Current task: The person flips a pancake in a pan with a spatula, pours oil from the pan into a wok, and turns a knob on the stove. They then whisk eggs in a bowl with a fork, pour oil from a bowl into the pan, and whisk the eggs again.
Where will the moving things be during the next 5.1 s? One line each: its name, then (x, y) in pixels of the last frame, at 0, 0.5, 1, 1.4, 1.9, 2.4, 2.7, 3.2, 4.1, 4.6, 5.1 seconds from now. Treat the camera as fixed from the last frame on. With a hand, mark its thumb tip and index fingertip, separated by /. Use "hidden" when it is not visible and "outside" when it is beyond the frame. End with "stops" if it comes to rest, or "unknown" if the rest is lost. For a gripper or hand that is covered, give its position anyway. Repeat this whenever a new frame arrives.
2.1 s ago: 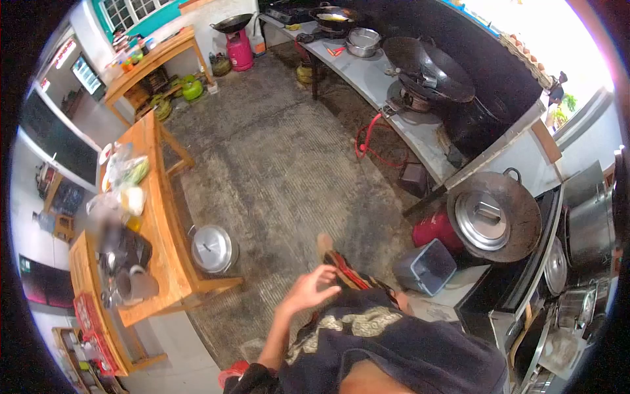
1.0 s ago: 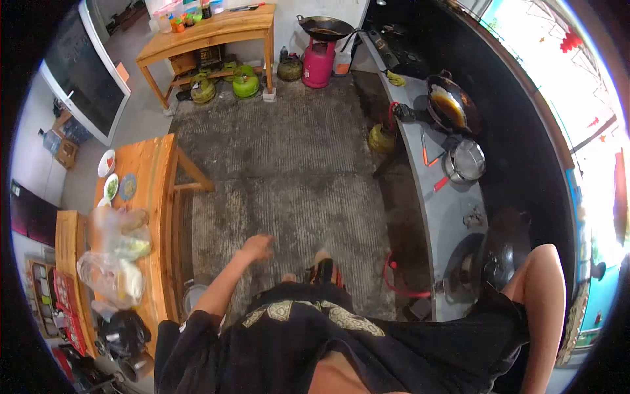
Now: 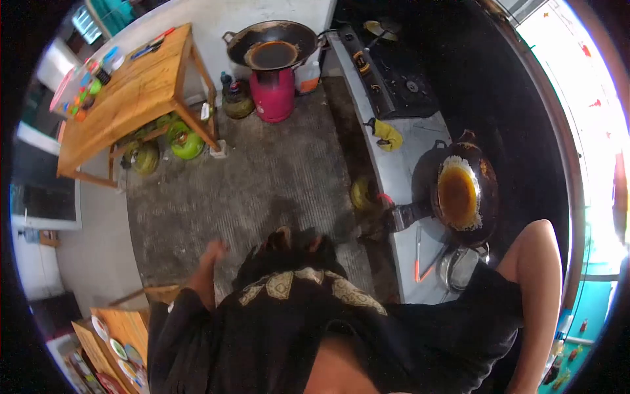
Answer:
small frying pan with black handle: (380, 31) (380, 31) (380, 31) (380, 28) (387, 25) (399, 38) (409, 54) (431, 81) (448, 101) (457, 116) (458, 120)
long metal spatula: (374, 41) (374, 41) (374, 41) (381, 39) (420, 32) (428, 48) (437, 70) (455, 104) (461, 127) (473, 151) (476, 163)
left hand: (229, 247)/(221, 244) (319, 58)/(315, 53) (345, 26)/(342, 16) (354, 28)/(350, 30) (358, 29)/(354, 30) (364, 37)/(360, 38) (370, 50)/(366, 50) (386, 71)/(382, 69) (400, 83)/(398, 82) (410, 92)/(408, 90) (409, 95)/(408, 92)
right hand: outside (492, 29)/outside (392, 28)/(388, 36) (373, 43)/(373, 51) (415, 43)/(418, 48) (428, 64)/(434, 67) (437, 90)/(444, 92) (448, 128)/(455, 130) (449, 154)/(455, 157) (455, 178)/(460, 182) (450, 192)/(456, 196)

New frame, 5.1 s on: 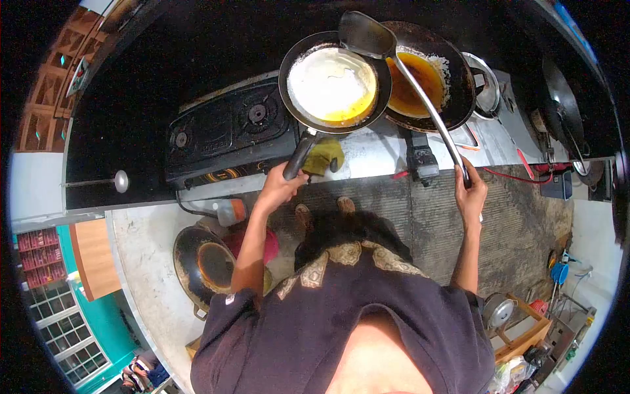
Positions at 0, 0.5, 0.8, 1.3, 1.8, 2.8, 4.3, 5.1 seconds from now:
small frying pan with black handle: (334, 84) (346, 80) (355, 78) (371, 68) (374, 63) (385, 62) (393, 70) (356, 79)
long metal spatula: (421, 97) (418, 110) (429, 107) (434, 106) (432, 101) (444, 125) (483, 161) (483, 125)
left hand: (307, 178)/(300, 177) (314, 174)/(307, 173) (320, 166)/(313, 165) (341, 148)/(334, 147) (344, 141)/(336, 141) (350, 137)/(344, 137) (353, 128)/(340, 135) (355, 123)/(349, 140)
right hand: (458, 168)/(463, 158) (451, 172)/(454, 162) (464, 173)/(471, 160) (467, 157)/(470, 141) (460, 150)/(464, 133) (473, 180)/(480, 174) (480, 220)/(483, 216) (484, 197)/(486, 188)

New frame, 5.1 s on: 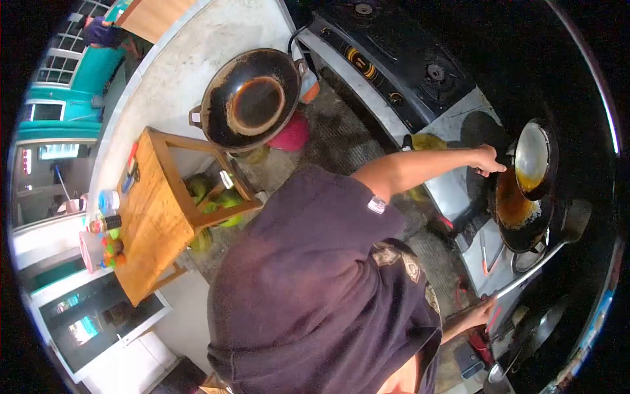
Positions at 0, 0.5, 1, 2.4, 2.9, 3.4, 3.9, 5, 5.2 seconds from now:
small frying pan with black handle: (534, 160) (543, 175) (547, 185) (554, 192) (551, 197) (553, 201) (558, 209) (560, 218) (560, 220)
long metal spatula: (537, 266) (544, 255) (540, 256) (540, 264) (543, 280) (541, 281) (536, 273) (537, 284) (534, 279)
left hand: (503, 171)/(485, 171) (504, 179)/(491, 176) (507, 189)/(499, 177) (516, 183)/(511, 171) (516, 186)/(511, 172) (518, 187)/(514, 174) (523, 195)/(521, 181) (526, 189)/(528, 175) (527, 189)/(528, 178)
right hand: (494, 298)/(495, 295) (510, 292)/(509, 290) (512, 292)/(511, 291) (524, 298)/(527, 297) (525, 312)/(527, 311) (523, 312)/(524, 310) (520, 304)/(523, 302) stops

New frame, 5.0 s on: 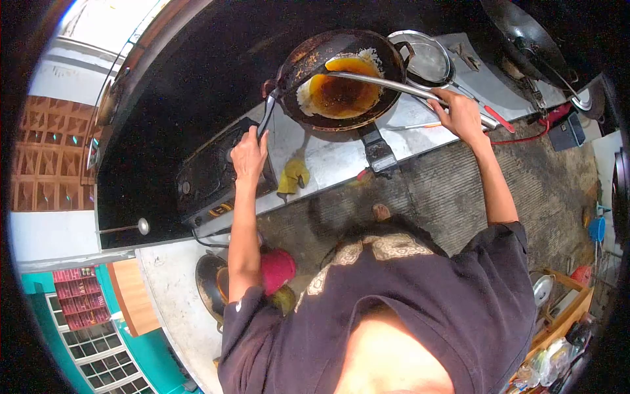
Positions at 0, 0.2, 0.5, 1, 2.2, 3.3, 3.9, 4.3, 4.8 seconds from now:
small frying pan with black handle: (313, 61) (314, 62) (314, 62) (314, 62) (309, 71) (309, 81) (305, 78) (301, 75) (300, 72)
long metal spatula: (399, 87) (394, 90) (401, 88) (395, 93) (408, 96) (406, 85) (393, 102) (398, 97) (400, 82)
left hand: (266, 133)/(254, 130) (265, 132)/(254, 133) (266, 133)/(255, 133) (263, 131)/(252, 131) (260, 122)/(245, 118) (269, 124)/(253, 124) (269, 125)/(255, 128) (270, 124)/(253, 124) (266, 126)/(251, 125)
right hand: (431, 101)/(434, 91) (432, 106)/(436, 96) (435, 103)/(439, 94) (432, 109)/(436, 99) (446, 118)/(450, 109) (439, 109)/(443, 97) (432, 128)/(434, 116) (436, 123)/(439, 117) (434, 106)/(437, 100)

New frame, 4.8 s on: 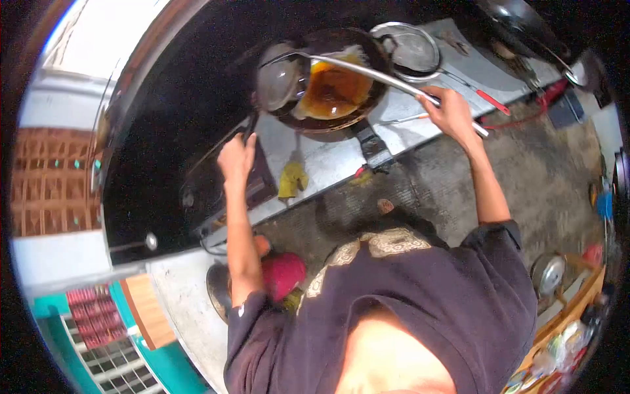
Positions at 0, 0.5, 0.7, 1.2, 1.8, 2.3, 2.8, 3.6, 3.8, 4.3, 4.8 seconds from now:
small frying pan with black handle: (282, 79) (285, 71) (288, 68) (288, 63) (292, 58) (297, 61) (286, 63) (276, 74) (275, 70) (277, 66) (276, 76)
long metal spatula: (379, 77) (385, 87) (383, 90) (381, 70) (384, 80) (391, 93) (397, 94) (399, 89) (405, 89) (416, 91) (444, 72)
left hand: (254, 136)/(240, 135) (255, 133)/(238, 134) (257, 129)/(239, 131) (254, 127)/(239, 131) (246, 125)/(233, 127) (248, 127)/(234, 129) (247, 140)/(234, 140) (250, 142)/(240, 146) (249, 142)/(239, 145) (258, 135)/(260, 149) (265, 143)/(274, 157)
right hand: (416, 97)/(420, 90) (419, 101)/(424, 94) (413, 102)/(418, 94) (414, 78)/(414, 67) (416, 87)/(420, 79) (422, 105)/(424, 98) (446, 121)/(451, 112) (450, 120)/(458, 113) (453, 122)/(459, 115) (451, 125)/(448, 132) (458, 102)/(450, 107)

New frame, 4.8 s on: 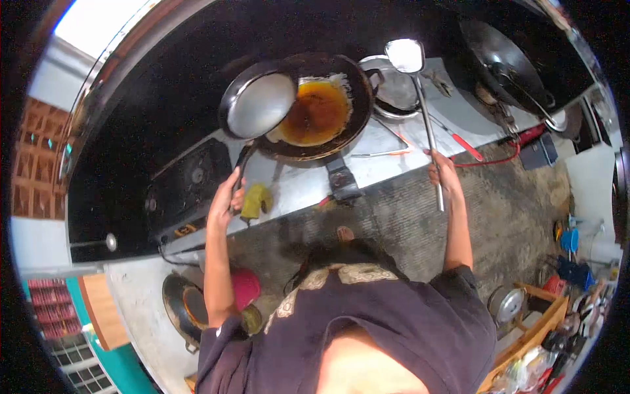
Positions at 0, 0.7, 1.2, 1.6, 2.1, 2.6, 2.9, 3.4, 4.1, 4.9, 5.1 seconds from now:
small frying pan with black handle: (259, 100) (259, 110) (256, 113) (250, 112) (257, 111) (256, 109) (250, 109) (232, 114) (164, 172) (175, 180) (178, 179)
long metal spatula: (426, 118) (400, 108) (421, 110) (423, 112) (427, 118) stops
yellow cloth: (256, 201) (256, 201) (256, 201) (256, 201) (256, 201) (256, 201) (256, 201) (257, 203) (276, 191) stops
left hand: (237, 169)/(244, 184) (232, 186)/(243, 203) (233, 186)/(243, 201) (230, 183)/(240, 196) (232, 181)/(242, 195) (228, 171)/(242, 187) (227, 166)/(237, 183) (206, 175)/(210, 188) (172, 218)/(182, 228) (184, 214)/(193, 223) (185, 214)/(198, 221)
right hand: (434, 151)/(426, 153) (405, 131)/(404, 138) (442, 131)/(444, 126) (449, 133)/(450, 127) (443, 126)/(456, 113) (359, 236)/(365, 232) (296, 218)/(296, 200) (257, 207)/(262, 191) (276, 217)/(283, 204) (268, 234)/(270, 228) (276, 234)/(277, 227)

